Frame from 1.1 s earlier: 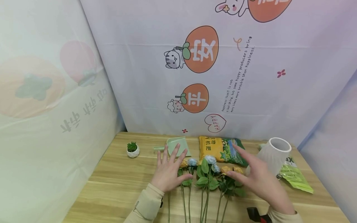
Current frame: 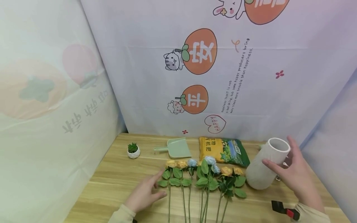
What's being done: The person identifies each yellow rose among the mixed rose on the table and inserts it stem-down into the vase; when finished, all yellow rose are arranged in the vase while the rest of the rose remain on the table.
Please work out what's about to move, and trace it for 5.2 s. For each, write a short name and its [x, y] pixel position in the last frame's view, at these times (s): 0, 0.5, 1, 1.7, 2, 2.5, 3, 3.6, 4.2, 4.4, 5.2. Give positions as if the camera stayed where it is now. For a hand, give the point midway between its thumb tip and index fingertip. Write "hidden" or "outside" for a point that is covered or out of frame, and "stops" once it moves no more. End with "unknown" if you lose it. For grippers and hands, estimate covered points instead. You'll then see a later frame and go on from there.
yellow rose: [170, 182] [170, 182] [170, 182] [174, 187] [173, 186] [170, 181] [180, 155] [221, 113] [277, 99] [276, 100] [277, 119]
left hand: [170, 181] [173, 186] [176, 192] [176, 194] [174, 193] [174, 185] [182, 159] [228, 120] [286, 108] [285, 108] [283, 132]
right hand: [281, 147] [279, 148] [278, 148] [272, 153] stops

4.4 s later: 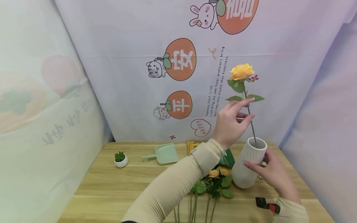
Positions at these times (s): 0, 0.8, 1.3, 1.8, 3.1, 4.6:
yellow rose: [247, 100] [252, 119] [251, 126] [251, 128] [256, 134] [256, 134]
left hand: [257, 108] [260, 131] [261, 138] [260, 143] [232, 147] [167, 183]

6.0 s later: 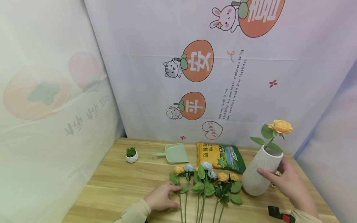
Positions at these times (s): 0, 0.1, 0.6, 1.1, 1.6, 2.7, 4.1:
yellow rose: [179, 188] [179, 188] [177, 187] [177, 187] [176, 187] [193, 153] [269, 104]
left hand: [185, 198] [185, 198] [184, 197] [183, 196] [182, 196] [195, 156] [272, 112]

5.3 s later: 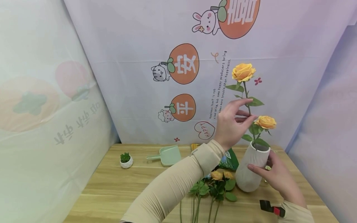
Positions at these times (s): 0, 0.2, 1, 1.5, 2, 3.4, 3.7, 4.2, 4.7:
yellow rose: [248, 102] [248, 104] [247, 109] [251, 119] [251, 126] [251, 132] stops
left hand: [258, 109] [258, 110] [256, 114] [259, 128] [260, 135] [256, 148] [249, 149] [210, 144] [186, 157]

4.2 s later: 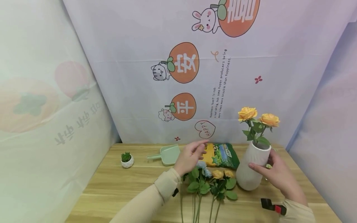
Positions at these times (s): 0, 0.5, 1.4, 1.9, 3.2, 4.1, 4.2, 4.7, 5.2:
left hand: [211, 143] [187, 156] [196, 182] [199, 186] [199, 199] [197, 201] [198, 202] [197, 201] [196, 198]

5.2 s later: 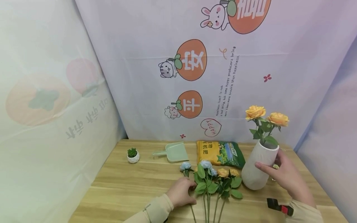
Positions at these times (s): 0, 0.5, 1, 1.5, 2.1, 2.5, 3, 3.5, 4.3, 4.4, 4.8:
yellow rose: [202, 188] [202, 188] [204, 188] [203, 190] [200, 190] [197, 189] [197, 186] [195, 177] [205, 151] [208, 147] [226, 136]
left hand: [200, 195] [201, 199] [207, 199] [209, 200] [209, 200] [205, 197] [204, 192] [202, 181] [214, 155] [217, 152] [235, 141]

